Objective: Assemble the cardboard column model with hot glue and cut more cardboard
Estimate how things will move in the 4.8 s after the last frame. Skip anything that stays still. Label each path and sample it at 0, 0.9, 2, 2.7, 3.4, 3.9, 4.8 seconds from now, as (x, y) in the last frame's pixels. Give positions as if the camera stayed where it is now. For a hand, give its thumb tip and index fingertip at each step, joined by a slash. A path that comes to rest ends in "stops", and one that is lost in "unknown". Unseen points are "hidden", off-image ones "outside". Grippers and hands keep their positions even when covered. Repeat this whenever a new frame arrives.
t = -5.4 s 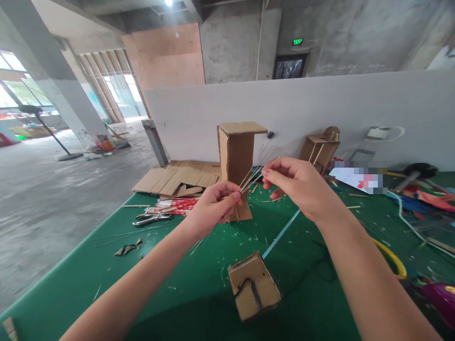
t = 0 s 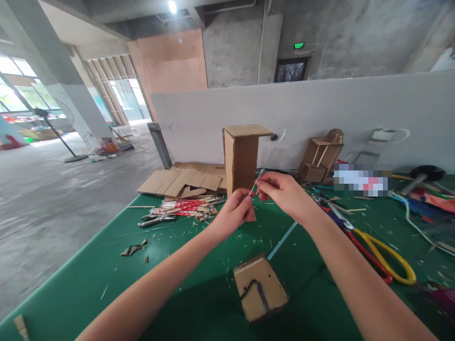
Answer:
thin clear plastic rods: (257, 183) (258, 184) (275, 179) (324, 152) (282, 175) (281, 178) (270, 189)
left hand: (255, 195)/(255, 198) (254, 196)/(251, 200) (252, 197)/(250, 201) (247, 222)/(245, 224) (267, 218)/(268, 212) (268, 223)/(264, 226) (257, 214)/(260, 213)
right hand: (252, 183)/(256, 186) (254, 184)/(258, 190) (277, 172)/(280, 177) (313, 165)/(315, 166) (282, 173)/(285, 179) (285, 168)/(287, 173) (265, 186)/(268, 187)

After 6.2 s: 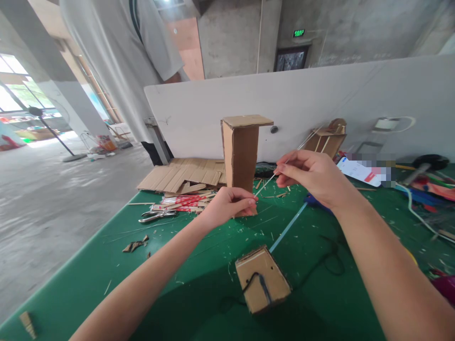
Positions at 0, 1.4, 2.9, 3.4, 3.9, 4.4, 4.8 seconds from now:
thin clear plastic rods: (271, 179) (259, 171) (250, 176) (252, 173) (252, 171) (253, 170) hidden
left hand: (257, 201)/(257, 202) (243, 195)/(242, 201) (238, 193)/(230, 163) stops
right hand: (276, 166)/(277, 167) (250, 183)/(251, 189) (238, 200)/(232, 203) stops

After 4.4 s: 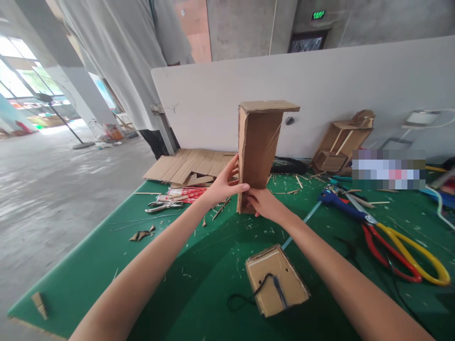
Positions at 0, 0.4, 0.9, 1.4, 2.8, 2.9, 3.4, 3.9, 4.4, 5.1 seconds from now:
tall open cardboard column: (259, 155) (257, 160) (256, 160) (257, 158) (262, 162) (265, 166) (283, 164) (282, 168) (284, 167) (288, 146)
left hand: (250, 186)/(242, 153) (250, 186)/(242, 154) (249, 187)/(243, 155) (250, 188)/(241, 153) (267, 103)/(267, 96) (271, 101)/(270, 101) (299, 102)/(295, 102) (280, 106)/(282, 102) (284, 107)/(285, 100) (268, 126)/(278, 103)
right hand: (248, 197)/(243, 200) (247, 197)/(242, 200) (247, 196)/(242, 202) (247, 197)/(243, 201) (274, 110)/(265, 115) (278, 110)/(271, 117) (303, 108)/(298, 126) (299, 106)/(290, 125) (300, 104)/(287, 129) (284, 125)/(276, 138)

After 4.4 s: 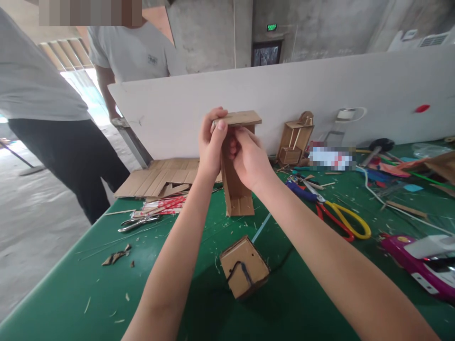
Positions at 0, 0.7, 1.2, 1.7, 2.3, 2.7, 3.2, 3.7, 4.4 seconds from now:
tall open cardboard column: (237, 169) (232, 153) (233, 168) (226, 186) (249, 192) (245, 190) (218, 171) (236, 159) (240, 163)
thin clear plastic rods: hidden hidden hidden (229, 190) (253, 197) (251, 196) (211, 166) (236, 154) (240, 159)
left hand: (223, 122)/(228, 115) (206, 141)/(217, 120) (195, 179)/(189, 150) (184, 214)/(177, 177) (208, 225)/(199, 194) (202, 219)/(196, 190) (186, 158)/(182, 139) (226, 127)/(219, 107) (221, 136)/(219, 117)
right hand: (237, 118)/(234, 137) (226, 136)/(222, 147) (205, 163)/(193, 165) (192, 195)/(189, 196) (210, 204)/(211, 207) (208, 204)/(209, 206) (211, 163)/(204, 165) (230, 153)/(226, 153) (235, 158)/(231, 161)

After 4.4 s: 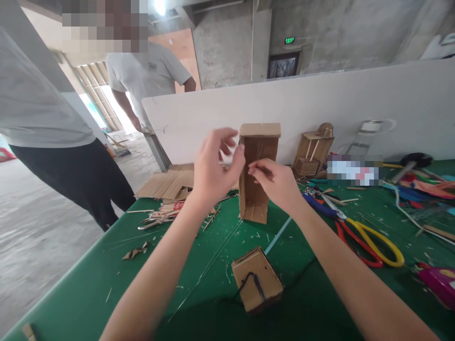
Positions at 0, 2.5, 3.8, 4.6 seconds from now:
tall open cardboard column: (257, 172) (254, 174) (250, 181) (249, 182)
small cardboard box with black string: (257, 280) hidden (270, 141) (265, 154)
left hand: (242, 148)/(240, 131) (254, 162)/(257, 162) (245, 166)/(244, 177) (241, 175)/(244, 179)

